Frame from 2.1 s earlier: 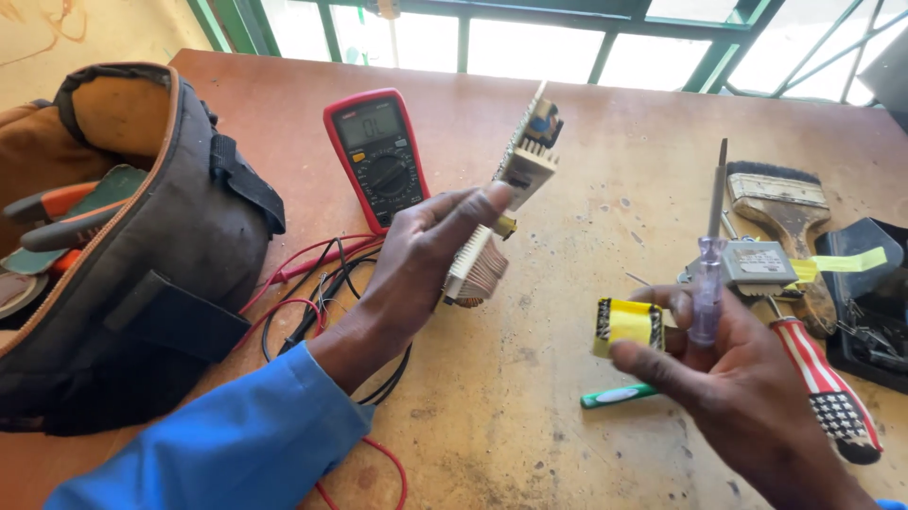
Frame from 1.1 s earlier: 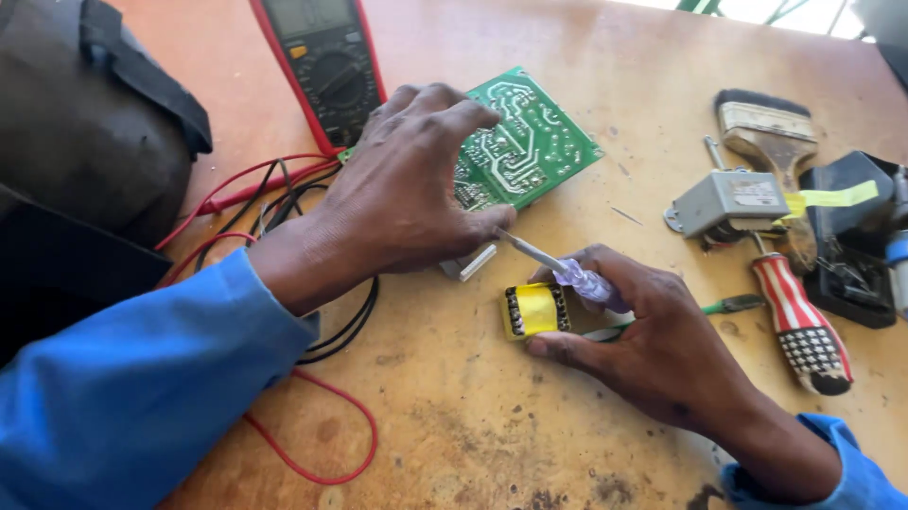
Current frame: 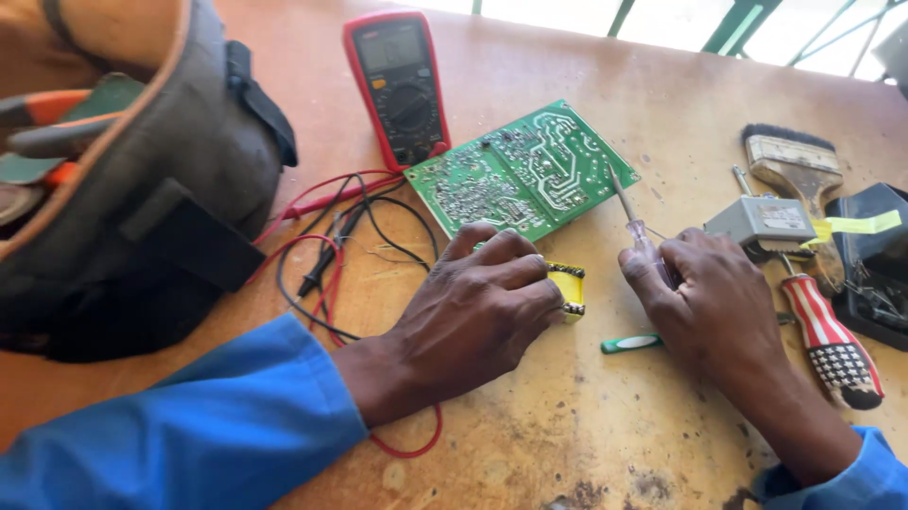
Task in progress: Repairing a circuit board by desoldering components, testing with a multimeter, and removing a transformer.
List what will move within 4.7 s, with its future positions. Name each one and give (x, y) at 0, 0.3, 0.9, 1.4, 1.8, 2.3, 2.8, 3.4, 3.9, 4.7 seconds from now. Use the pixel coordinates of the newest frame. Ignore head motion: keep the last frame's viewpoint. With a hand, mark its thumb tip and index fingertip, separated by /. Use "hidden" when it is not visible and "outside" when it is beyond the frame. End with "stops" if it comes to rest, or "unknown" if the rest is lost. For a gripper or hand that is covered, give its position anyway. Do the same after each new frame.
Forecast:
clear purple tester screwdriver: (640, 238) (641, 239) (625, 245) (607, 252) stops
black multimeter probe: (326, 255) (326, 255) (327, 258) (327, 261) (328, 263) (323, 268) (321, 267) (410, 345) (411, 344) (411, 333)
thin piece of solder wire: (393, 252) hidden hidden hidden (334, 114) (291, 60) (295, 79) hidden hidden (348, 96)
left hand: (570, 309)/(545, 310) (516, 267)/(509, 259) (365, 234)/(367, 200) (326, 181)/(302, 161) (303, 138)/(307, 136) (271, 102)/(302, 69) (283, 90)/(336, 103) (372, 188)/(351, 211) (383, 128)/(337, 131) (382, 154)/(338, 124)
right hand: (627, 255)/(658, 294) (624, 264)/(663, 307) (514, 268)/(552, 296) (391, 239)/(409, 235) (326, 207)/(340, 209) (339, 260)/(305, 232) (327, 265)/(323, 242) (349, 322)/(344, 315) (360, 333)/(339, 315) (401, 299)/(406, 302)

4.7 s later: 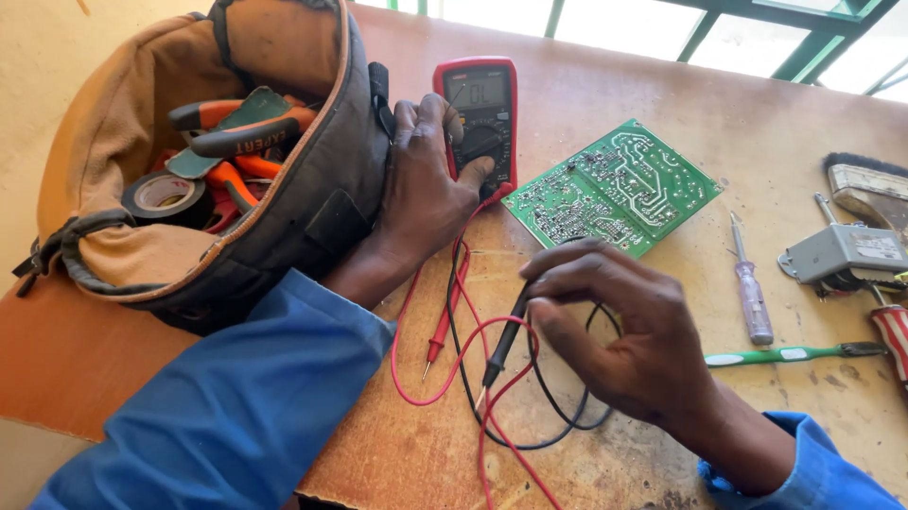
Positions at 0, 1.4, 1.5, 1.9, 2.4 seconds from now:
yellow transformer: (641, 310) (641, 310) (641, 310) (622, 353) (585, 438)
black multimeter probe: (508, 336) (553, 238) (550, 240) (557, 242) (612, 274)
right hand: (534, 300)/(534, 304) (559, 221)/(550, 214) (561, 227)/(550, 216) (565, 258)/(547, 234) (621, 330)/(579, 281)

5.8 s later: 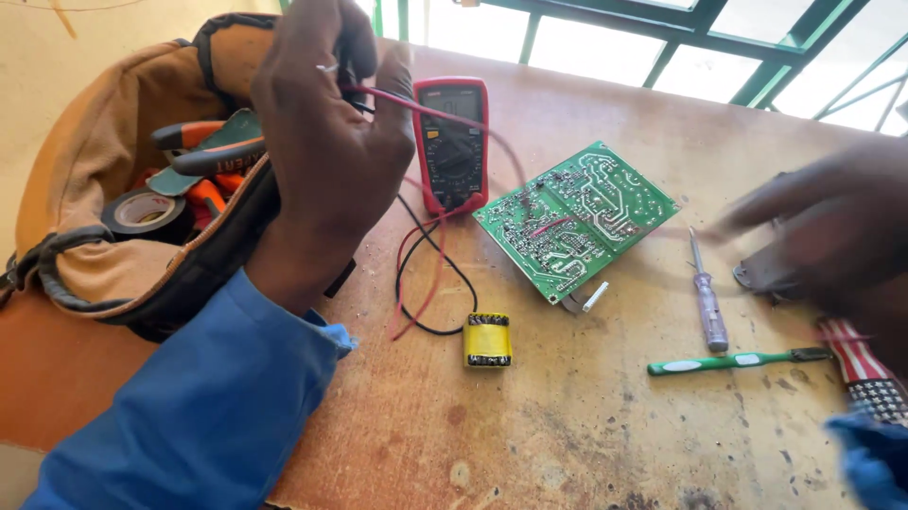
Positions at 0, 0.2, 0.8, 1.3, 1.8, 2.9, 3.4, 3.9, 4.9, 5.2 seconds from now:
yellow transformer: (487, 340) (487, 340) (604, 363) (616, 350) stops
red multimeter probe: hidden (534, 353) (644, 351) (826, 328) (772, 317) (579, 375) (532, 305) (482, 236) (547, 376) (571, 443)
black multimeter probe: hidden (534, 375) (650, 367) (714, 323) (819, 253) (682, 344) hidden hidden (661, 440) (678, 402)
thin piece of solder wire: (326, 67) (321, 78) hidden hidden hidden hidden hidden (476, 296) stops
left hand: (400, 47)/(360, 83) (402, 35)/(357, 86) (435, 203)/(447, 175) (559, 269)/(535, 259) (622, 264)/(601, 265) (622, 375)/(642, 316) (577, 277)/(591, 250) (528, 371)/(508, 119) (613, 373)/(602, 344) (607, 438)/(629, 404)
right hand: (664, 294)/(643, 281) (489, 399)/(486, 313) (609, 401)/(601, 338) (750, 351)/(790, 370) (768, 228)/(728, 275) (643, 322)/(625, 333) outside (696, 386)/(703, 342) (664, 436)/(664, 465) (686, 379)/(660, 449)

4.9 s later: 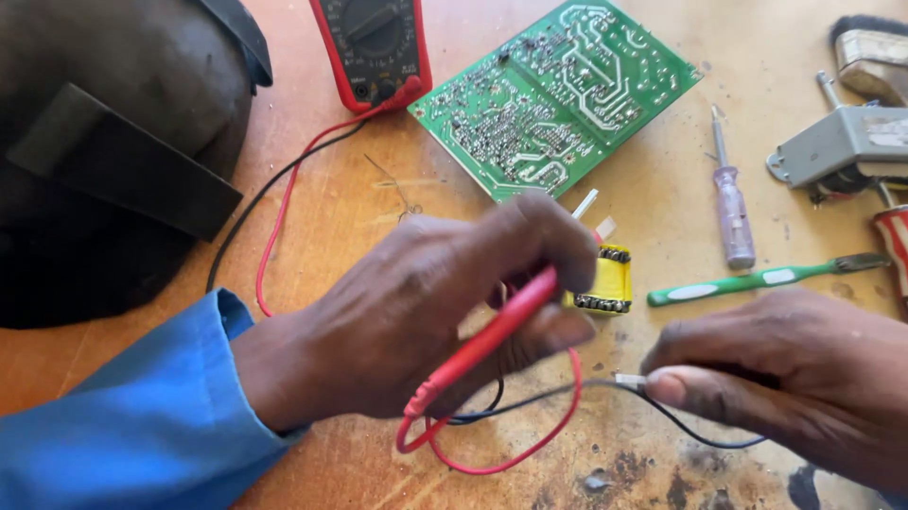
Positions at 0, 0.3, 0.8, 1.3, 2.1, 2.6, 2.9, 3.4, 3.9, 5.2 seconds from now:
red multimeter probe: (490, 337) (528, 422) (527, 426) (520, 334) (515, 338) (518, 341) (524, 345) (523, 342) (518, 345) (513, 363)
black multimeter probe: (655, 387) (680, 341) (669, 307) (658, 275) (679, 295) (692, 308) (675, 297) (678, 293) (692, 299) (652, 324)
left hand: (584, 331)/(570, 286) (579, 414)/(612, 364) (594, 405)/(615, 373) (575, 320)/(570, 277) (568, 318)/(563, 281) (571, 323)/(564, 292) (575, 325)/(572, 291) (575, 328)/(573, 293) (572, 323)/(568, 296) (569, 350)/(566, 326)
right hand: (660, 386)/(659, 413) (692, 313)/(654, 394) (648, 316)/(662, 411) (658, 286)/(648, 279) (619, 277)/(661, 309) (618, 276)/(664, 310) (612, 283)/(648, 294) (613, 276)/(645, 294) (619, 288)/(644, 302) (608, 343)/(668, 347)

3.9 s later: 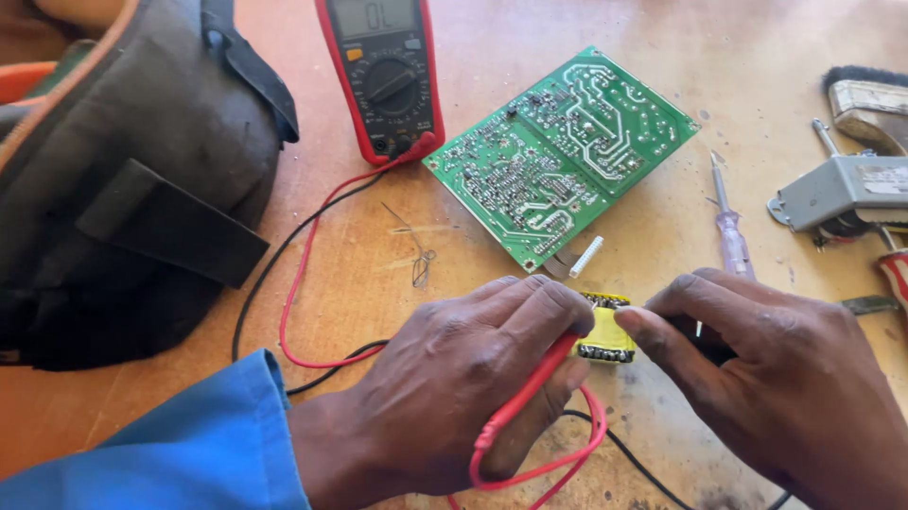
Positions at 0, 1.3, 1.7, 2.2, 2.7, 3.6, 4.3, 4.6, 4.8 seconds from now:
yellow transformer: (606, 329) (606, 329) (606, 329) (606, 329) (606, 329) (606, 329) (735, 214) (820, 161) (817, 155)
red multimeter probe: (532, 385) (525, 401) (530, 398) (531, 402) (541, 400) (529, 402) (515, 367) (513, 381) (516, 388)
black multimeter probe: (702, 337) (663, 360) (663, 359) (663, 357) (685, 320) (616, 354) (578, 317) (574, 317) (576, 341)
left hand: (584, 364)/(580, 338) (582, 392)/(578, 367) (583, 389)/(577, 366) (585, 391)/(574, 371) (596, 389)/(587, 365) (606, 400)/(599, 378) (584, 363)/(554, 343) (580, 363)/(558, 332) (586, 393)/(572, 310)
right hand: (629, 326)/(654, 340) (621, 378)/(681, 383) (625, 372)/(678, 389) (606, 384)/(670, 378) (675, 329)/(677, 368) (668, 355)/(616, 311) (729, 259)/(753, 200) (792, 199)/(868, 140) (897, 161)/(861, 140)

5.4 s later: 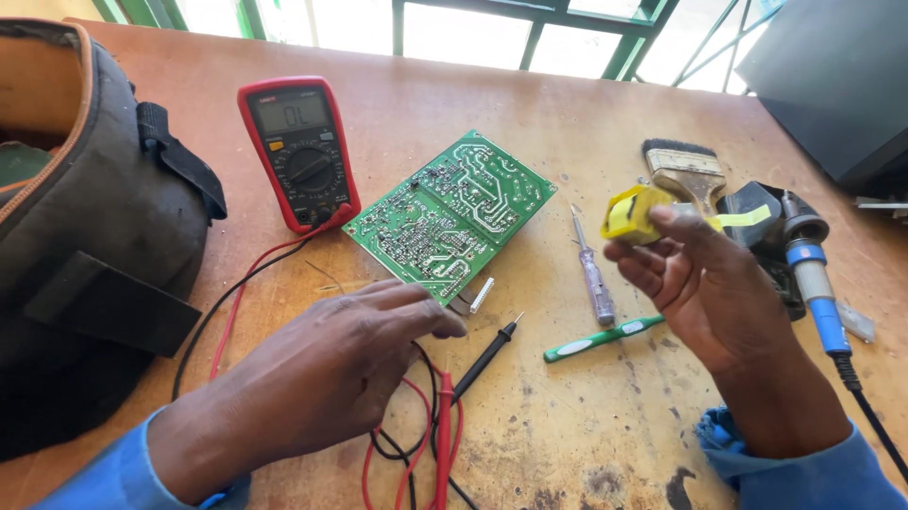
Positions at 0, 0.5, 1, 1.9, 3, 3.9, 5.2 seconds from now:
yellow transformer: (636, 214) (519, 296) (516, 314) (529, 355) (434, 303) (423, 299) (420, 288)
clear purple tester screwdriver: (590, 265) (590, 265) (590, 265) (590, 265) (566, 221) (496, 309) (487, 336)
left hand: (411, 339)/(461, 339) (516, 314)/(497, 320) (494, 315)/(489, 329) (539, 394)/(525, 339) (463, 308)/(443, 274) (457, 306)/(420, 274) (451, 294)/(415, 274)
right hand: (659, 216)/(635, 209) (559, 289)/(535, 318) (504, 359)/(496, 284) (540, 423)/(508, 309) (576, 244)/(567, 212) (507, 338)/(482, 298) (486, 352)/(480, 322)

